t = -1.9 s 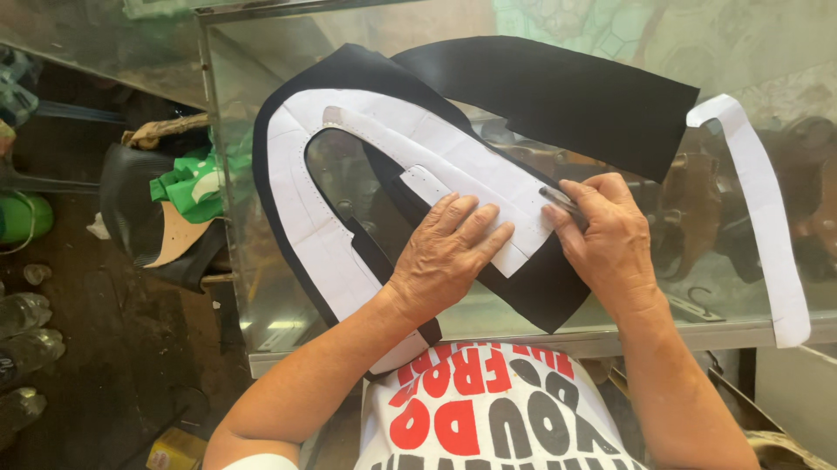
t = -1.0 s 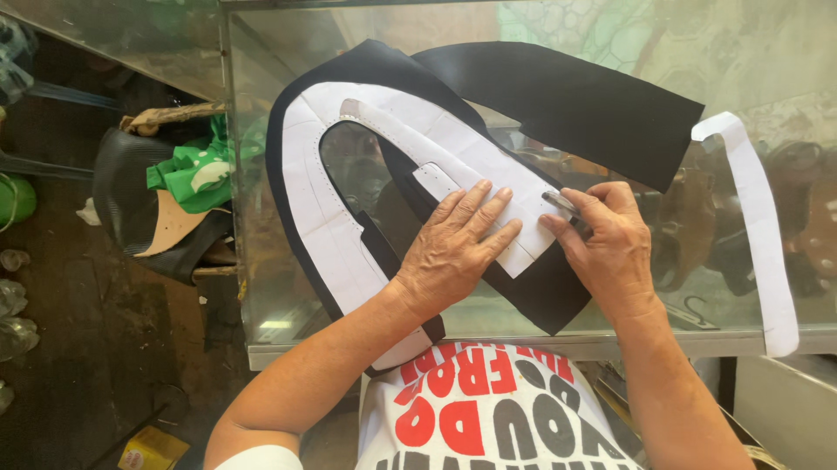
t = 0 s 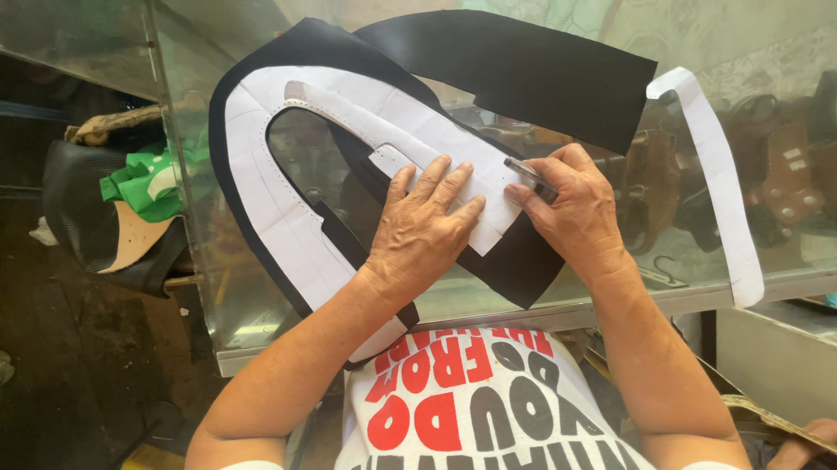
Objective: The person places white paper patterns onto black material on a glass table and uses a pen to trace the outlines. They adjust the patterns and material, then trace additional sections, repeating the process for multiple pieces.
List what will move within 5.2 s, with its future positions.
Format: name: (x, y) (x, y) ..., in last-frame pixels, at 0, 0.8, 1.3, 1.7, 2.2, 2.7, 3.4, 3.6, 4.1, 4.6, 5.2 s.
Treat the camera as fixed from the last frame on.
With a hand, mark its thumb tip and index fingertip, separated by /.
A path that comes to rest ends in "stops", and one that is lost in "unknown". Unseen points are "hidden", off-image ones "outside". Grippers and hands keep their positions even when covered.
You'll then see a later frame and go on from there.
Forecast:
pen: (527, 175) (571, 257) (577, 246) (520, 170) (496, 207) (473, 266) (453, 295) (455, 289) (463, 292) (454, 295) (440, 294)
large U-shaped white paper pattern: (353, 91) (353, 91) (353, 91) (356, 98) (353, 124) (353, 144) (342, 135) (338, 131) (276, 120) (259, 125) (259, 125)
tapered curved white paper pattern: (399, 134) (399, 134) (399, 134) (396, 143) (370, 196) (370, 207) (356, 201) (427, 270) (403, 246) (388, 249) (382, 254)
short white paper strip: (394, 164) (394, 164) (394, 164) (401, 176) (446, 284) (380, 234) (416, 300) stops
left hand: (467, 223)/(480, 202) (462, 226)/(481, 199) (464, 228)/(480, 200) (462, 227)/(478, 204) (444, 267)/(461, 242) (462, 309)/(456, 289) (423, 254)/(437, 241) (434, 233)/(438, 197) (349, 173)/(347, 154) (336, 188)/(326, 161) (330, 186)/(320, 158)
right hand: (509, 184)/(523, 169) (534, 244)/(535, 241) (540, 236)/(535, 236) (513, 179)/(532, 148) (499, 210)/(504, 186) (493, 261)/(489, 237) (449, 305)/(470, 287) (459, 305)/(474, 287) (466, 309)/(481, 294) (469, 307)/(471, 284) (450, 300)/(460, 282)

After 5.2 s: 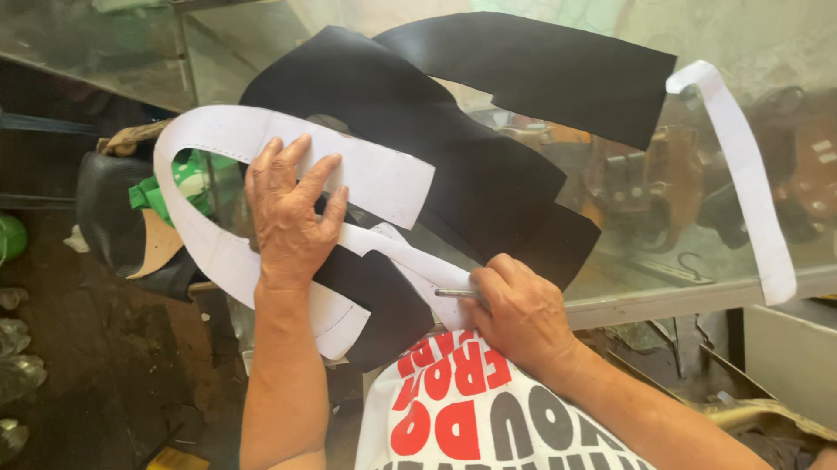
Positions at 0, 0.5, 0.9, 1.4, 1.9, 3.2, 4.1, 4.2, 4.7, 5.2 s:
pen: (456, 292) (461, 301) (547, 315) (579, 233) (552, 186) (529, 135) (520, 160) stops
large U-shaped white paper pattern: (277, 132) (279, 135) (269, 137) (294, 167) (285, 156) (272, 129) (278, 127) (277, 127) (274, 128) (271, 132)
tapered curved white paper pattern: (399, 253) (394, 256) (443, 271) (480, 135) (466, 108) (430, 134) (427, 145) stops
left hand: (347, 188)/(338, 161) (327, 178)/(324, 160) (332, 189)/(323, 158) (403, 239)/(393, 204) (398, 193)/(390, 161) (334, 152)/(325, 151) (350, 155)/(357, 136) (351, 154)/(357, 135) (358, 156)/(358, 134) (349, 159)/(354, 137)
right hand: (467, 299)/(476, 281) (479, 297)/(487, 289) (547, 293)/(548, 289) (563, 221)/(572, 199) (534, 193)/(537, 173) (505, 165)/(508, 159) (496, 179)/(495, 177) stops

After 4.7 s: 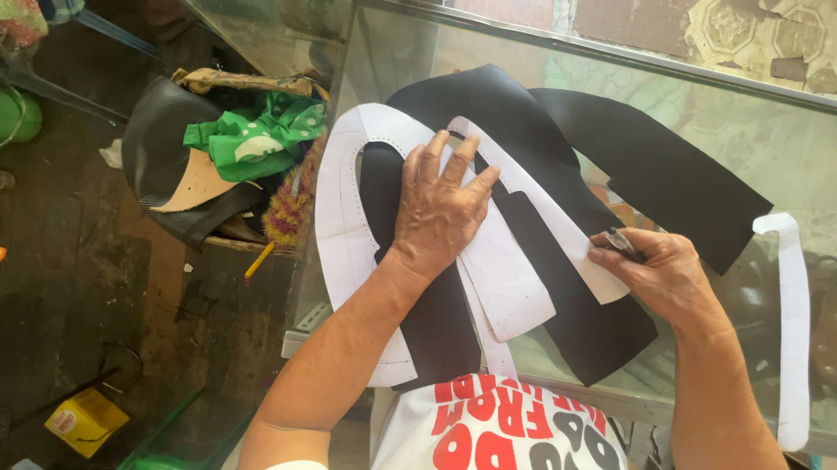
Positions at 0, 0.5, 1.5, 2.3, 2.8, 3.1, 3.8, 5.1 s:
pen: (623, 244) (619, 247) (627, 244) (561, 296) (595, 273) (609, 240) (598, 243) (756, 196)
large U-shaped white paper pattern: (412, 134) (405, 137) (412, 135) (438, 131) (434, 131) (433, 129) (459, 139) (483, 210)
tapered curved white paper pattern: (540, 200) (539, 203) (544, 204) (514, 207) (525, 205) (540, 200) (542, 192) (707, 152)
black U-shaped material piece: (477, 95) (477, 95) (477, 95) (477, 95) (477, 95) (477, 95) (477, 95) (503, 110)
left hand: (483, 188)/(497, 171) (477, 189)/(492, 172) (483, 190)/(495, 172) (501, 198)/(501, 178) (497, 197)/(491, 177) (491, 186)/(490, 165) (498, 190)/(500, 174) (623, 238)/(642, 216)
right hand: (595, 253)/(593, 252) (591, 256)/(592, 254) (596, 252)/(596, 253) (579, 282)/(573, 272) (584, 273)/(580, 263) (591, 247)/(597, 256) (599, 249)/(602, 247) (742, 206)/(758, 215)

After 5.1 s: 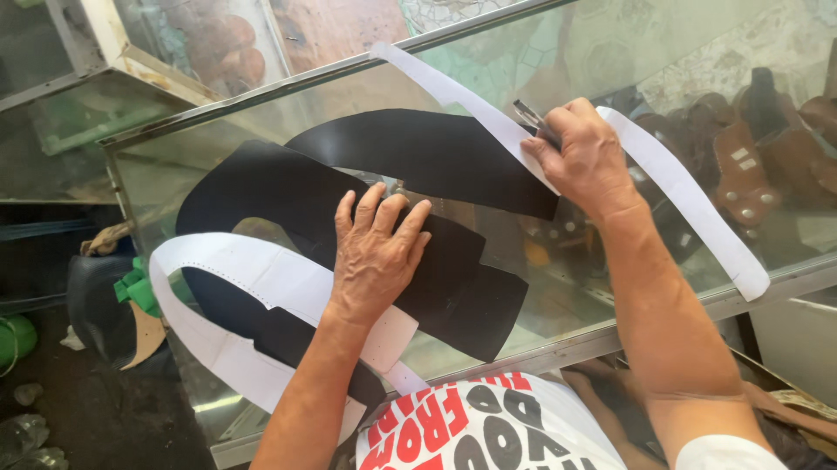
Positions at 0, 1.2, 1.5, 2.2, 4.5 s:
pen: (534, 121) outside outside (739, 119) (791, 106)
large U-shaped white paper pattern: (272, 272) (272, 272) (272, 272) (280, 302) (245, 320)
tapered curved white paper pattern: (471, 106) (797, 62) (764, 40) (652, 101) (718, 83)
black U-shaped material piece: (259, 180) (210, 194) stops
left hand: (425, 229)/(425, 204) (390, 161)/(385, 162) (440, 148)/(429, 153) (306, 342)/(260, 326) (200, 277)/(187, 269)
right hand: (526, 136)/(547, 135) (823, 65)/(811, 86) (792, 41)/(808, 73) (708, 134)/(720, 152) (790, 125)/(795, 112)

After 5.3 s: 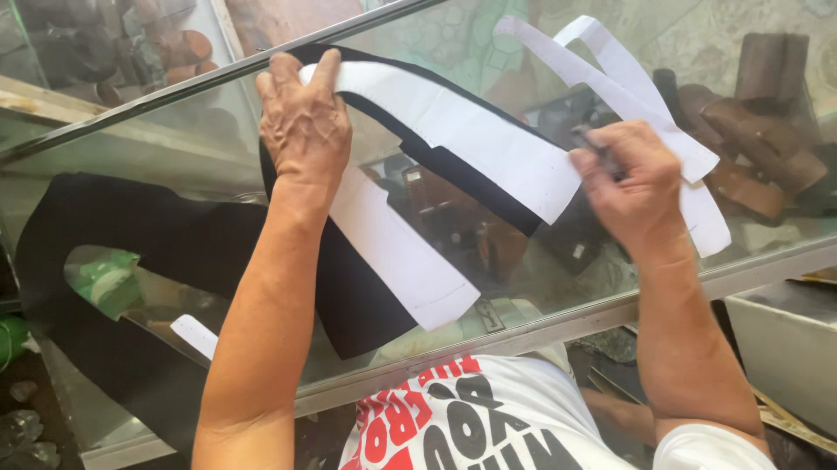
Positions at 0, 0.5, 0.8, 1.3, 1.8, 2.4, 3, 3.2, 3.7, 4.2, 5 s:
pen: (595, 148) (542, 159) (545, 154) (549, 161) (670, 163) (551, 251) (551, 258) stops
large U-shaped white paper pattern: (425, 107) (430, 98) (422, 92) (423, 98) (405, 98) (412, 105) (414, 110) (413, 108) (414, 106) stops
left hand: (318, 91)/(331, 59) (338, 96)/(331, 69) (339, 97)/(334, 62) (379, 113)/(382, 89) (373, 116)/(367, 93) (372, 120)/(370, 101) (373, 120)/(373, 105) (373, 118)/(371, 102) (366, 98)/(371, 89) stops
right hand: (582, 149)/(587, 137) (516, 185)/(550, 149) (522, 174)/(550, 142) (537, 165)/(553, 148) (641, 136)/(640, 133) (581, 210)/(535, 206) (578, 214)/(536, 213) (570, 217)/(534, 216) (574, 229)/(531, 221) (577, 233)/(531, 220) (581, 236)/(534, 220)

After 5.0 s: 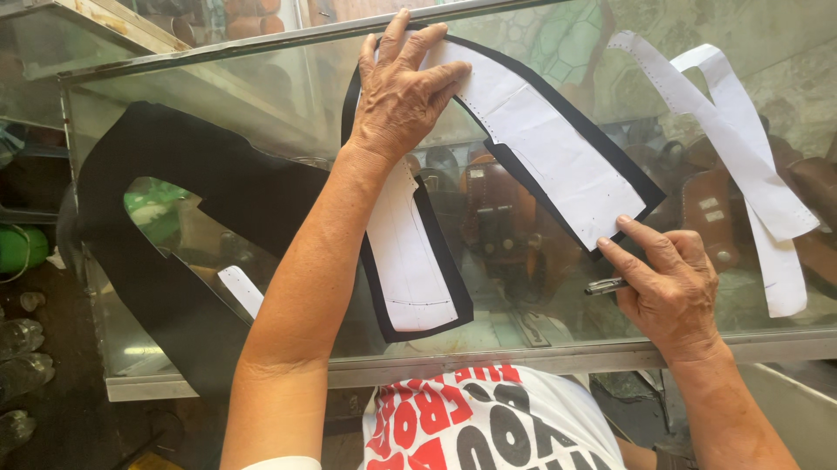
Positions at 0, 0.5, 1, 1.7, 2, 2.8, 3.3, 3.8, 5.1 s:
large U-shaped white paper pattern: (498, 98) (517, 106) (488, 95) stops
short white paper strip: (242, 290) (242, 290) (242, 290) (269, 320) (359, 312) (494, 261) (470, 251) (487, 231) (520, 164)
left hand: (463, 80)/(465, 73) (492, 113)/(512, 106) (385, 219)/(387, 199) (265, 300)/(228, 278) (351, 280)/(348, 258) (503, 291)/(532, 275) (516, 284)/(517, 299) (520, 277)/(537, 279) (568, 196)/(580, 206)
right hand: (648, 268)/(602, 243) (632, 258)/(600, 242) (628, 255)/(596, 242) (618, 249)/(595, 235) (634, 249)/(597, 242) (624, 246)/(593, 238) (622, 244)/(591, 238) (625, 247)/(593, 234) (627, 252)/(598, 231)

